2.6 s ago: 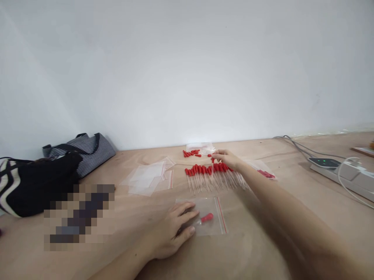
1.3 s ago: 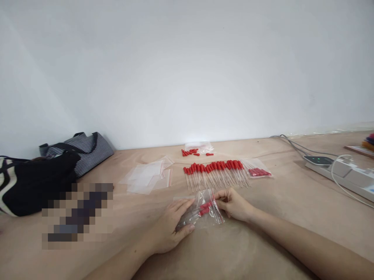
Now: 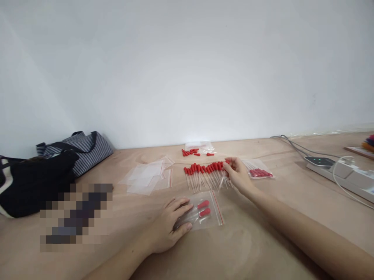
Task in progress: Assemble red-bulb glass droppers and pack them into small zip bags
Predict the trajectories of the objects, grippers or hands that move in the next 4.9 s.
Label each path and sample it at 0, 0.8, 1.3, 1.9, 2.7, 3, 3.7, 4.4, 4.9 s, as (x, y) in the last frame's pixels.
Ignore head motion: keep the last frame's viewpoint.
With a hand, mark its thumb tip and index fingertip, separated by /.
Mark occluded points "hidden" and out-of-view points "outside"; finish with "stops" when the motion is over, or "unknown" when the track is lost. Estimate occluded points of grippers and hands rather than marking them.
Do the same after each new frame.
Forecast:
red-bulb glass dropper: (223, 178) (203, 202) (199, 206) (195, 206) hidden hidden hidden hidden hidden
red-bulb glass dropper: hidden hidden hidden (206, 176) (214, 170) (228, 186) (230, 190) (209, 210) (200, 214)
right hand: (222, 163)/(224, 161) (214, 193)/(219, 196) (209, 202)/(208, 204) (203, 166)/(202, 169) (216, 157)/(215, 157) (232, 170)/(233, 171) (238, 176)/(241, 177) (219, 210)/(213, 212) (212, 213)/(214, 216)

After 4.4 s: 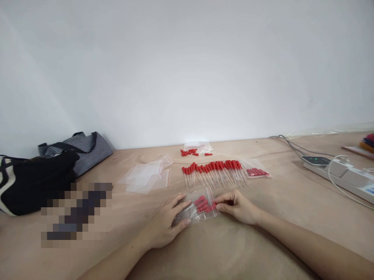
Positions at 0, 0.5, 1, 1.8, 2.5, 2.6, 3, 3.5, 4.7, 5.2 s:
clear zip bag: (197, 206) (197, 206) (198, 207) (198, 207) (200, 209) (199, 209) (200, 209) (199, 208) (198, 209) (188, 214)
red-bulb glass dropper: (206, 208) (197, 213) (196, 215) hidden hidden hidden hidden hidden hidden hidden
red-bulb glass dropper: hidden hidden (203, 176) (218, 176) (221, 186) (229, 182) (219, 188) (203, 197) (194, 202) hidden
left hand: (188, 222)/(191, 203) (187, 221)/(191, 203) (186, 219)/(191, 202) (187, 223)/(192, 203) (187, 225)/(194, 205) (187, 224)/(193, 205) (188, 224)/(194, 205) (188, 224)/(196, 206) (187, 226)/(197, 209) (170, 215)/(185, 212)
right hand: (215, 208)/(210, 211) (208, 211)/(211, 214) (200, 166)/(201, 168) (224, 159)/(224, 165) (232, 173)/(233, 178) (239, 169)/(240, 175) (229, 175)/(232, 181) (209, 191)/(209, 192) (206, 195)/(210, 203) (215, 202)/(206, 196)

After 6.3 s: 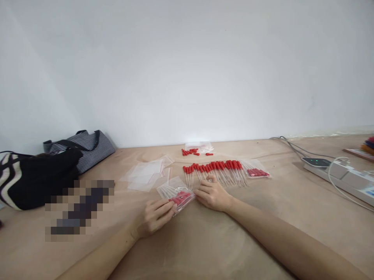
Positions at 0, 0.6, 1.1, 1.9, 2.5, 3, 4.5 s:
clear zip bag: (176, 194) (177, 192) (179, 191) (176, 190) (174, 191) (176, 191) (258, 164)
left hand: (170, 214)/(177, 211) (172, 209)/(176, 209) (174, 207)/(178, 207) (172, 204)/(177, 204) (172, 203)/(177, 204) (172, 203)/(175, 206) (161, 191)/(161, 182)
right hand: (197, 192)/(197, 196) (195, 196)/(200, 199) (195, 195)/(199, 199) (180, 200)/(183, 203) (185, 198)/(184, 201) (189, 195)/(190, 200) (265, 169)/(256, 166)

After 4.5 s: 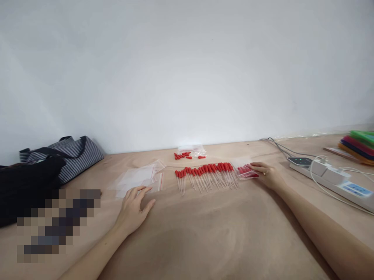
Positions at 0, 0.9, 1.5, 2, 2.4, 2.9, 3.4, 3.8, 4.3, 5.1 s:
clear zip bag: (146, 182) (144, 183) (144, 184) (145, 183) (186, 221) (185, 220) (183, 219) (183, 220) (185, 219) (187, 216)
red-bulb glass dropper: hidden hidden (232, 176) (233, 168) (219, 179) (209, 194) (196, 210) (190, 218) (186, 217) (186, 217)
left hand: (152, 199)/(152, 189) (150, 190)/(149, 185) (151, 180)/(144, 173) (151, 180)/(151, 182) (193, 249)/(194, 212) (193, 244)/(191, 200) (192, 239)/(193, 207) (194, 237)/(197, 208) (194, 235)/(198, 208) (186, 234)/(193, 211)
right hand: (255, 171)/(246, 168) (235, 163)/(235, 163) (227, 166)/(227, 167) (236, 152)/(234, 154) (224, 165)/(225, 170) (217, 179)/(219, 183) (207, 205)/(209, 203) (202, 216)/(202, 212) (204, 203)/(205, 200) (231, 161)/(235, 165)

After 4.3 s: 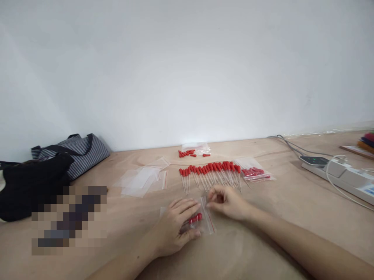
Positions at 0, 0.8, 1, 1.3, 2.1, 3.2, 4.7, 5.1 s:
red-bulb glass dropper: (240, 177) (239, 174) (220, 193) (216, 192) (192, 213) (192, 213) hidden hidden
red-bulb glass dropper: hidden hidden hidden (241, 176) (241, 176) (229, 182) (192, 210) (192, 210)
left hand: (199, 235)/(203, 208) (191, 234)/(198, 210) (190, 232)/(196, 208) (191, 233)/(196, 207) (190, 233)/(196, 205) (186, 229)/(195, 211) (187, 228)/(193, 203) (187, 229)/(194, 206)
right hand: (209, 202)/(210, 200) (238, 159)/(241, 164) (227, 173)/(229, 178) (224, 179)/(227, 183) (202, 207)/(203, 201) (233, 162)/(235, 163) (206, 195)/(205, 199) (231, 164)/(233, 165)

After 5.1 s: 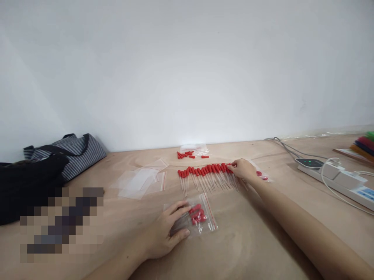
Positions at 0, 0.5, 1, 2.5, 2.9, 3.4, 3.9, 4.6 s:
red-bulb glass dropper: (234, 176) (234, 173) (216, 193) (190, 210) (189, 209) hidden hidden hidden
red-bulb glass dropper: hidden hidden hidden (239, 178) (239, 177) (241, 173) (221, 197) (213, 207)
right hand: (229, 166)/(231, 167) (234, 158)/(233, 159) (225, 175)/(226, 178) (200, 206)/(203, 208) (234, 166)/(234, 167) (237, 162)/(236, 160) (226, 180)/(227, 179) (219, 193)/(224, 193)

